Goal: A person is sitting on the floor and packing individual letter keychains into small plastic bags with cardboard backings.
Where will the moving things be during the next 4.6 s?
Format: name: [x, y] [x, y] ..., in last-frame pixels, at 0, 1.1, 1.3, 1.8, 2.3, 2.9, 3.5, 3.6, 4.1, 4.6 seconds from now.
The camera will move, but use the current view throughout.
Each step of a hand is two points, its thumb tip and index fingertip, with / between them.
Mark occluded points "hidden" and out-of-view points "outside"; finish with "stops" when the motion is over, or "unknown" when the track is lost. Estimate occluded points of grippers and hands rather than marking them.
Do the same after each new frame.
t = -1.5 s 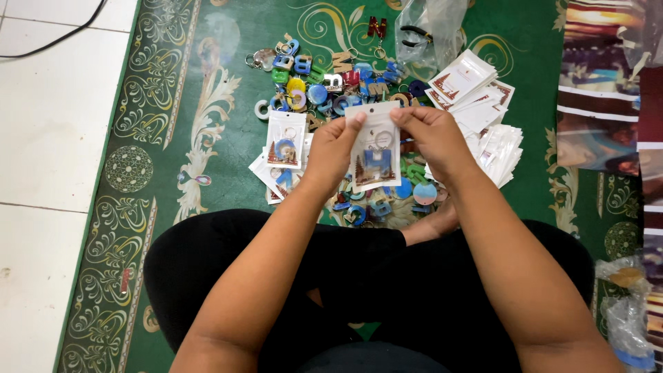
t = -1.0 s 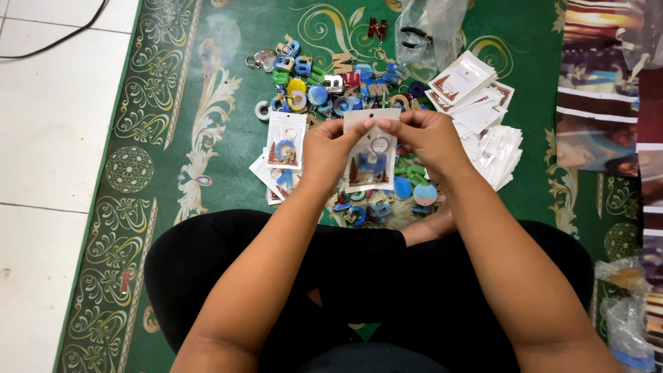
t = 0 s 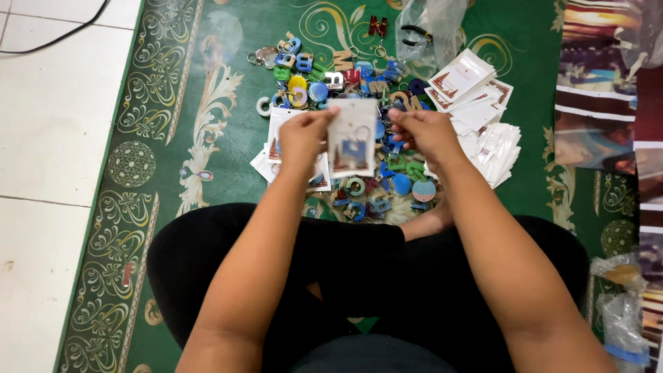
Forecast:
packet with blue H keychain: [352, 138] [308, 148] [307, 144] [289, 154] stops
small plastic bag with printed card: [477, 109] [473, 97] [472, 96] [465, 96] [380, 121] [381, 114] [370, 123] [361, 126] [365, 124] [366, 137]
left hand: [339, 110]/[336, 116] [313, 118]/[290, 102] [321, 122]/[299, 103] [349, 133]/[335, 120] [351, 129]/[353, 123] [352, 126]/[337, 112] [374, 131]/[367, 151] [371, 131]/[365, 150] [371, 130]/[366, 139] [375, 165]/[372, 108]
right hand: [391, 113]/[395, 124] [452, 110]/[457, 86] [453, 109]/[450, 101] [461, 99]/[463, 98] [368, 166]/[367, 162] [413, 120]/[417, 116] [376, 143]/[380, 138] [381, 137]/[384, 134] [380, 130]/[382, 124] [385, 135]/[374, 132]

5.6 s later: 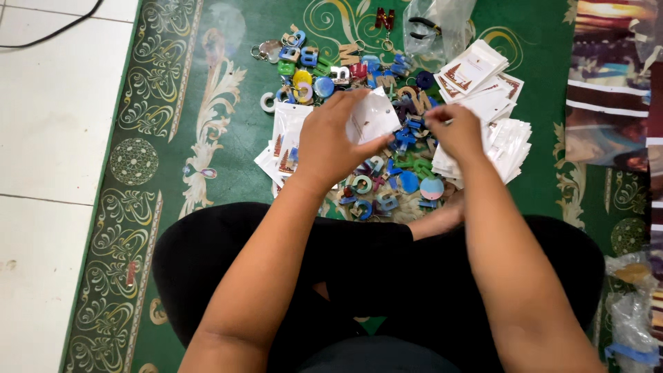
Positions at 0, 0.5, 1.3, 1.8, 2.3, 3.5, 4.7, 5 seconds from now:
small plastic bag with printed card: [371, 118] [367, 115] [367, 119] [400, 138] [388, 131] [380, 129] stops
blue T letter keychain: hidden [400, 147] [424, 99] [435, 104] [422, 105] [425, 105] [407, 128] [402, 130]
left hand: [391, 140]/[369, 93] [387, 134]/[365, 90] [388, 138]/[365, 97] [412, 166]/[411, 120] [409, 155]/[397, 117] [396, 153]/[380, 106] [398, 152]/[387, 105] [399, 153]/[388, 104]
right hand: [423, 121]/[425, 114] [407, 149]/[402, 142] [415, 114]/[430, 101] [428, 121]/[425, 95] [408, 118]/[405, 103] [426, 90]/[426, 82] [412, 132]/[412, 120] [409, 133]/[408, 120]

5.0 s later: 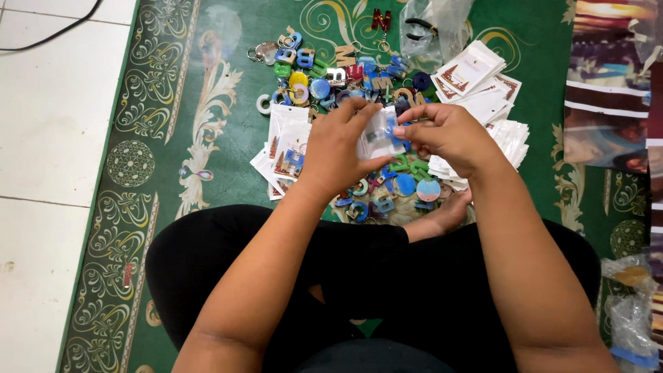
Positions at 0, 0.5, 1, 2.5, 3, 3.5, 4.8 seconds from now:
small plastic bag with printed card: [375, 135] [376, 138] [377, 139] [379, 108] [386, 113] [383, 111] [381, 147]
blue T letter keychain: [395, 133] [380, 143] [370, 149] [379, 112] [377, 113] [373, 112] [377, 160]
left hand: [391, 155]/[379, 106] [388, 163]/[381, 112] [390, 165]/[383, 114] [353, 117]/[349, 101] [362, 124]/[363, 112] [361, 110]/[363, 114] [382, 124]/[378, 119]
right hand: [401, 135]/[401, 122] [402, 126]/[392, 132] [392, 149]/[386, 141] [419, 126]/[397, 107] [418, 128]/[394, 106] [419, 125]/[393, 103] [384, 129]/[391, 122]

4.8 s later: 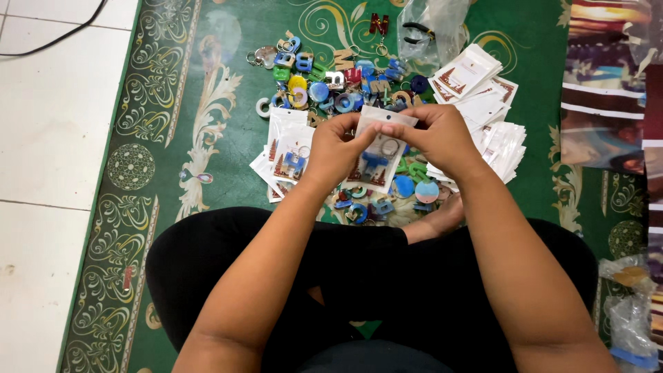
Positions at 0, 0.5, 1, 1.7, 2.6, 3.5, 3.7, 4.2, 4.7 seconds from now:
small plastic bag with printed card: [379, 149] [378, 144] [374, 138] [361, 144] [305, 153] [283, 166] stops
blue T letter keychain: [375, 162] [375, 155] [371, 150] [356, 155] hidden [284, 168] stops
small plastic bag with printed card: [464, 73] [464, 73] [464, 73] [464, 73] [466, 73] [391, 111] [383, 121] [388, 114] [373, 133]
left hand: [380, 126]/[376, 121] [374, 113]/[376, 114] [369, 111]/[366, 110] [352, 116]/[348, 115] [293, 128]/[287, 130] [358, 112]/[369, 130] [358, 132]/[362, 133] [351, 126]/[357, 124] [380, 137]/[373, 147]
right hand: [382, 131]/[389, 125] [392, 120]/[394, 118] [395, 116]/[406, 120] [389, 127]/[392, 129] [465, 106]/[476, 78] [396, 118]/[400, 108] [371, 154]/[372, 147] [429, 116]/[430, 114] [380, 147]/[382, 140]

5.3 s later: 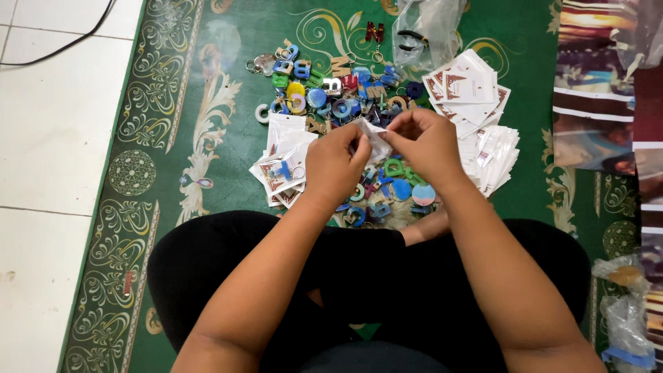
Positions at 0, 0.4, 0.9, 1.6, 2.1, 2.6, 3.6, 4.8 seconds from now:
small plastic bag with printed card: [371, 140] [352, 134] [371, 143] [371, 143] [355, 125] [355, 124] [371, 133] [368, 139]
dark blue and white letter keychain: hidden hidden hidden hidden hidden hidden [413, 128] [387, 127]
left hand: [364, 138]/[364, 151] [363, 138]/[359, 150] [376, 171]/[374, 106] [378, 167]/[383, 120] [365, 148]/[354, 97] [365, 149]/[351, 98] [389, 161]/[377, 108] [380, 165]/[374, 113]
right hand: [384, 137]/[386, 134] [381, 141]/[362, 139] [378, 145]/[372, 134] [373, 153]/[371, 141] [345, 180]/[357, 169] [346, 178]/[357, 173] [412, 116]/[413, 102] [398, 130]/[402, 115]

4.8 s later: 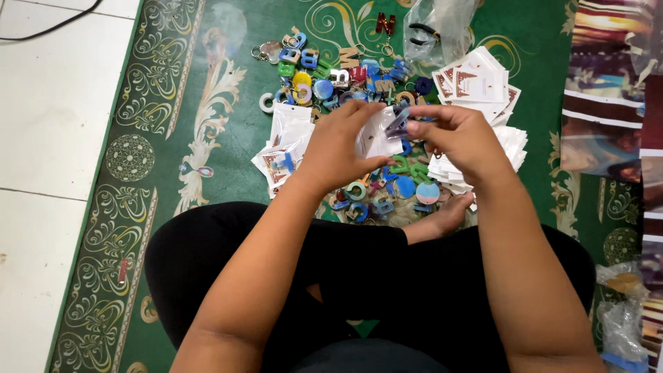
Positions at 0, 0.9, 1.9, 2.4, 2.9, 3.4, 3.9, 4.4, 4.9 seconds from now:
small plastic bag with printed card: [377, 134] [379, 139] [381, 143] [380, 116] [384, 117] [391, 127] [378, 104] [403, 126] [383, 149]
dark blue and white letter keychain: [398, 122] [377, 138] [375, 149] [377, 119] [376, 119] [373, 124] [362, 109] [389, 140] [375, 164]
left hand: [388, 161]/[385, 106] [389, 167]/[389, 112] [392, 169]/[394, 115] [361, 133]/[340, 94] [370, 135]/[357, 103] [378, 133]/[375, 119] [362, 111]/[360, 109] [387, 146]/[379, 144] [385, 121]/[381, 119]
right hand: [409, 125]/[413, 110] [404, 142]/[402, 135] [401, 157]/[393, 144] [424, 128]/[412, 117] [421, 128]/[402, 116] [423, 141]/[395, 118] [436, 113]/[423, 95] [417, 107]/[422, 100] [391, 127]/[394, 119]

